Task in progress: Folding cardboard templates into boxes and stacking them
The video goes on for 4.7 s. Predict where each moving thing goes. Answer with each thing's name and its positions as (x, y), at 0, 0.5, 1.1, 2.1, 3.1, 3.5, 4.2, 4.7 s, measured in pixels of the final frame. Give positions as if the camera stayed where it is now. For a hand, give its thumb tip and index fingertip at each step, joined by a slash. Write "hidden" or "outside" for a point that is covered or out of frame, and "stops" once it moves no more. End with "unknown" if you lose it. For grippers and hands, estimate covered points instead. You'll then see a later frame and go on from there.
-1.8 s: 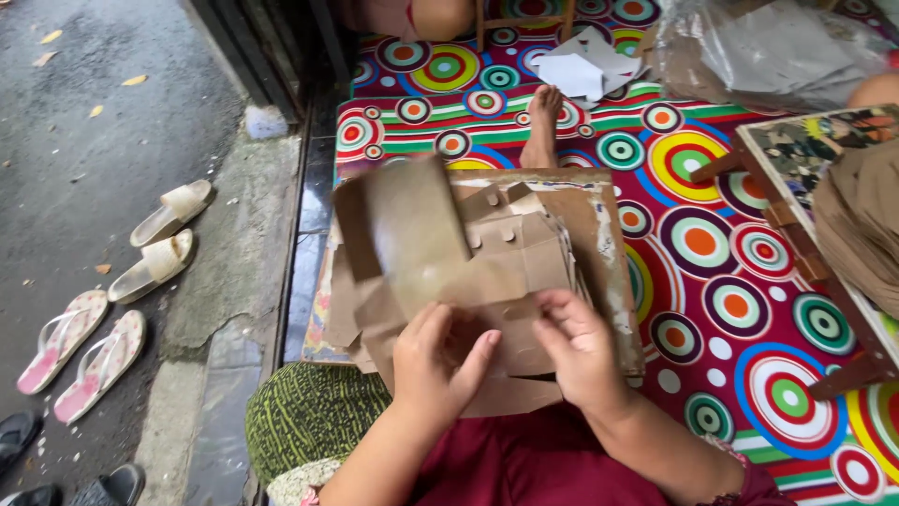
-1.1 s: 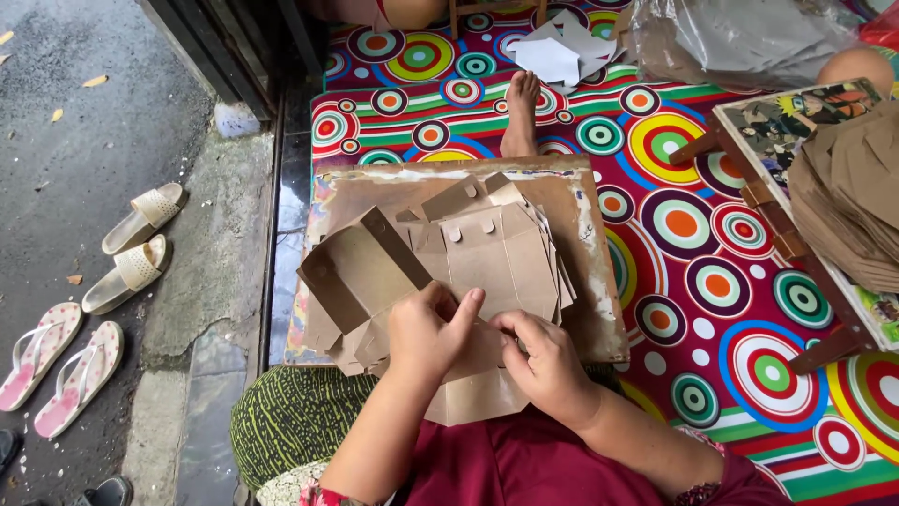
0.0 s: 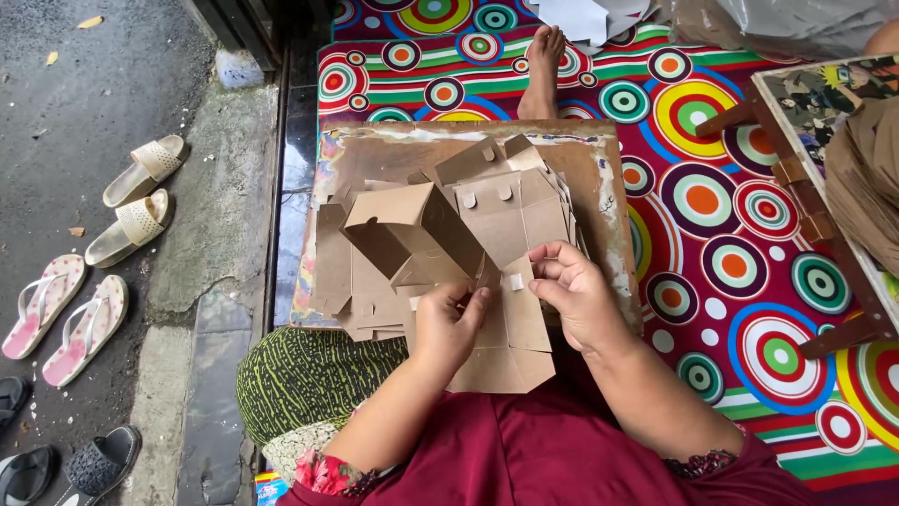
partly folded brown cardboard box: (449, 281) (452, 286) (466, 288) (471, 285) (475, 293) (474, 290) (474, 289) (467, 273)
left hand: (483, 292)/(481, 310) (492, 292)/(487, 308) (517, 310)/(506, 302) (510, 290)/(511, 296) (515, 294)/(512, 296) (511, 283)/(516, 294) (516, 297)/(510, 285) (509, 281)/(501, 273)
right hand: (530, 284)/(530, 253) (523, 285)/(530, 256) (520, 286)/(539, 252) (522, 286)/(544, 251) (520, 286)/(538, 256) (526, 281)/(538, 268) (525, 280)/(530, 279) (522, 307)/(521, 268)

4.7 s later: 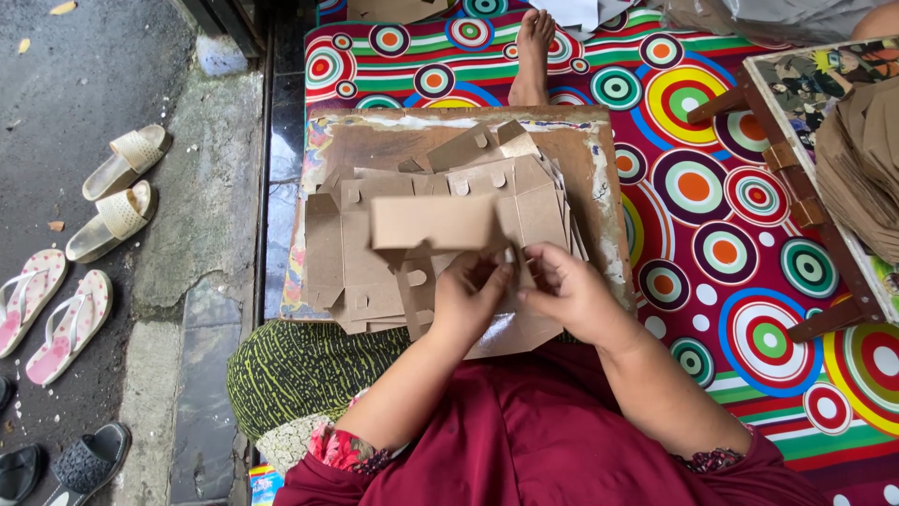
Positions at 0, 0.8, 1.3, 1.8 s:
partly folded brown cardboard box: (461, 263) (497, 256) (495, 249) (494, 237)
left hand: (503, 270)/(495, 262) (435, 277)/(442, 266) (438, 306)/(452, 276) (436, 256)/(440, 259)
right hand: (516, 296)/(516, 256) (555, 246)/(554, 232) (588, 225)/(560, 228) (585, 221)/(577, 207)

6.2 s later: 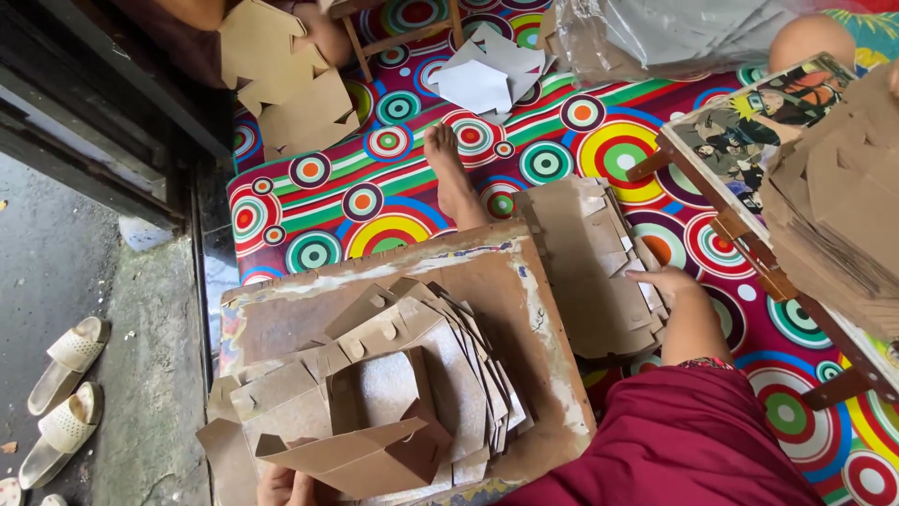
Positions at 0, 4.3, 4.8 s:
partly folded brown cardboard box: (368, 429) (333, 392) (357, 391)
bundle of flat cardboard templates: (590, 267) outside outside
left hand: (303, 456)/(316, 444) (307, 458)/(308, 470) (377, 496)/(374, 496)

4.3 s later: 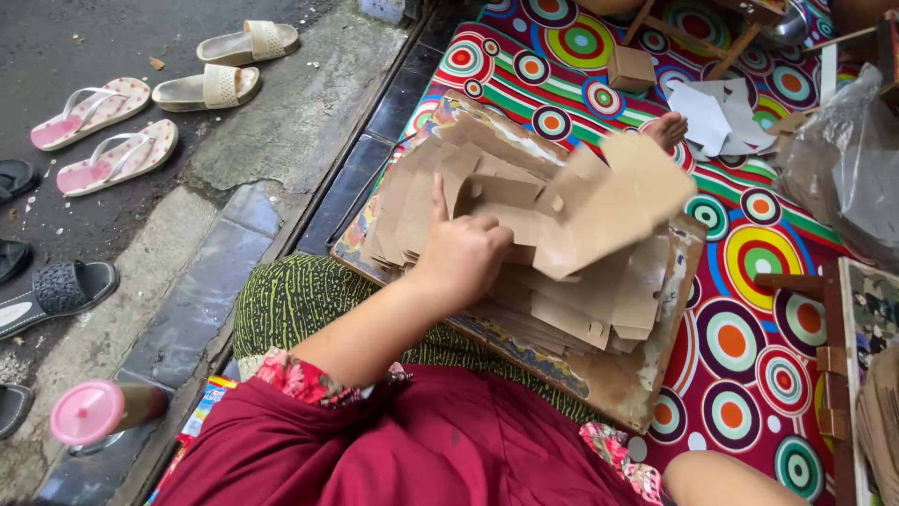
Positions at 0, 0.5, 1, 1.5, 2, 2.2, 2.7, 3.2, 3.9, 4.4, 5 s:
partly folded brown cardboard box: (569, 214) (579, 228) (573, 219) (557, 209) (574, 224) (573, 229) (551, 277) (527, 341) (515, 287) (597, 311) (709, 251)
left hand: (501, 241)/(496, 249) (525, 304)/(525, 302) (519, 292)/(522, 290) (507, 275)/(515, 277) (537, 315)/(545, 306) (553, 357)/(564, 322) (470, 245)/(460, 178) (476, 256)/(508, 203) (436, 253)/(429, 197) (493, 382)/(502, 369) (600, 378)/(592, 309)

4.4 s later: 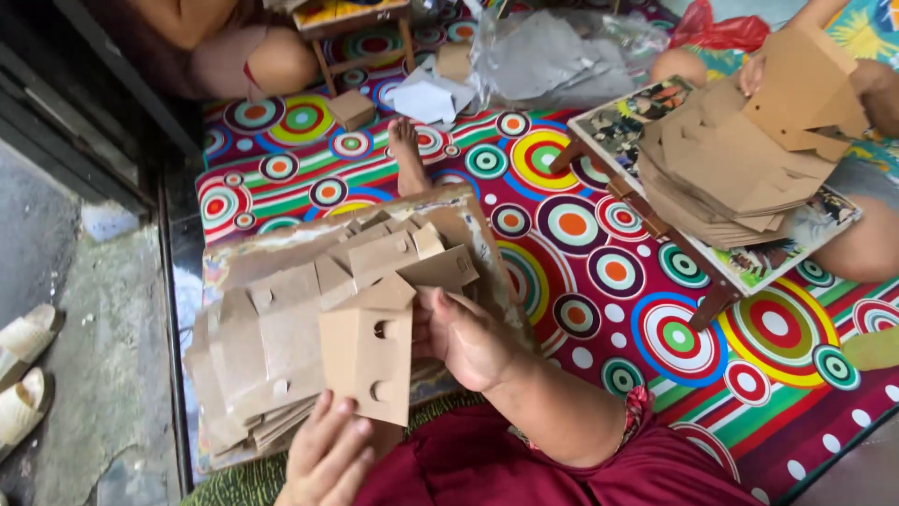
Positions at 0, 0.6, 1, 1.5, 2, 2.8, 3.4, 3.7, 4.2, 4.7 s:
partly folded brown cardboard box: (379, 344) (402, 242) (415, 282) (418, 274) (389, 275) (360, 296) (352, 296) (358, 305) (362, 316) (364, 313)
left hand: (363, 463)/(363, 446) (421, 388)/(353, 359) (340, 376)/(338, 341) (336, 366)/(344, 353) (319, 369)/(330, 361) (321, 378)/(323, 408) (328, 386)/(330, 413) stops
right hand: (439, 288)/(382, 290) (417, 328)/(412, 316) (398, 327)/(410, 333) (377, 336)/(393, 339) (351, 351)/(360, 345) (350, 364)/(349, 360) (344, 353)/(344, 340) (341, 374)/(342, 366) (334, 384)/(330, 380) (338, 379)/(325, 377)

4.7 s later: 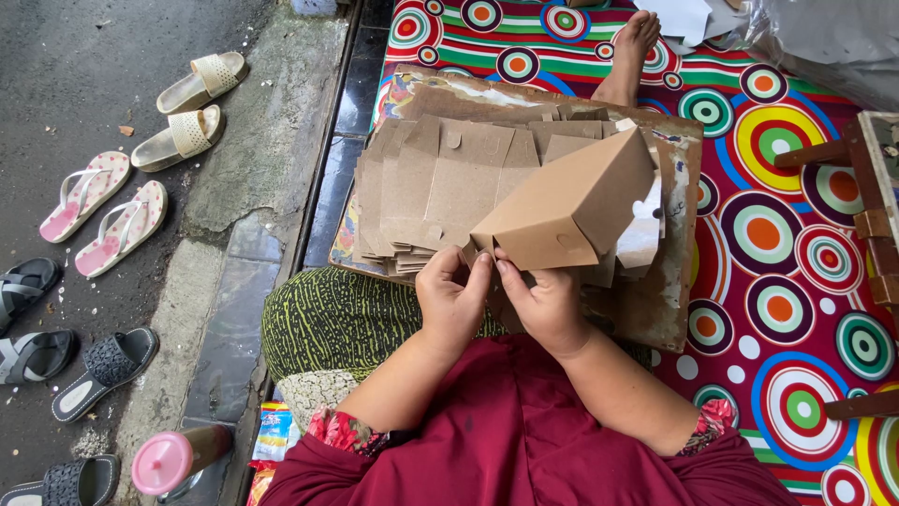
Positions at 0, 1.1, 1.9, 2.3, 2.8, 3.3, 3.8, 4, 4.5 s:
partly folded brown cardboard box: (562, 211) (595, 295) (512, 199) (503, 187) (510, 183) (538, 194) (569, 213) (572, 211) (562, 224)
left hand: (483, 258)/(470, 281) (513, 280)/(516, 270) (457, 248)/(468, 225) (453, 236)/(467, 220) (446, 234)/(450, 217) (488, 242)/(452, 207) (519, 256)/(485, 211) (520, 258)/(491, 215) (486, 246)/(478, 216)
right hand: (504, 260)/(495, 250) (545, 268)/(545, 249) (565, 350)/(558, 293) (535, 293)/(538, 292) (544, 269)/(543, 274) (503, 273)/(502, 271) (532, 219)/(551, 204) (533, 225)/(549, 206) (513, 243)/(530, 218)

